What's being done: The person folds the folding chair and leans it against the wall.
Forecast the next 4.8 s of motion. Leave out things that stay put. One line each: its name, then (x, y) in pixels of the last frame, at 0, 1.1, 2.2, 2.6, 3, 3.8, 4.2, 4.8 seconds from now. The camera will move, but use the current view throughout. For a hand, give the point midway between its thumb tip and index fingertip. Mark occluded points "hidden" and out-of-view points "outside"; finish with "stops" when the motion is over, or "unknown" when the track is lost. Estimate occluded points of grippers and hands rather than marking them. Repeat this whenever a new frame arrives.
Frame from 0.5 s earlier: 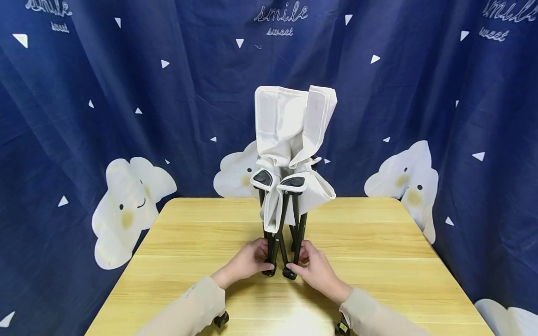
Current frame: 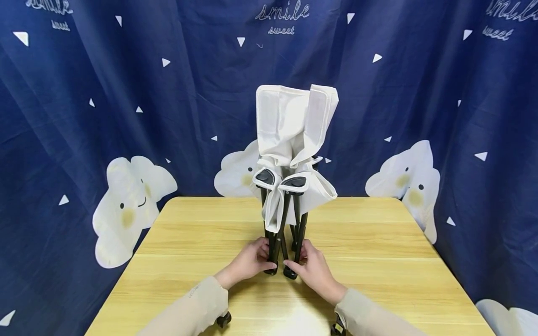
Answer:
white folding chair with black legs: (289, 171) (287, 166) (288, 157) (288, 153) (288, 150) (287, 146) (286, 144) (287, 141)
left hand: (273, 258) (278, 252) (279, 236) (280, 232) (280, 227) (280, 220) (280, 217) (280, 213)
right hand: (289, 257) (291, 243) (292, 227) (292, 222) (291, 217) (291, 212) (291, 209) (290, 205)

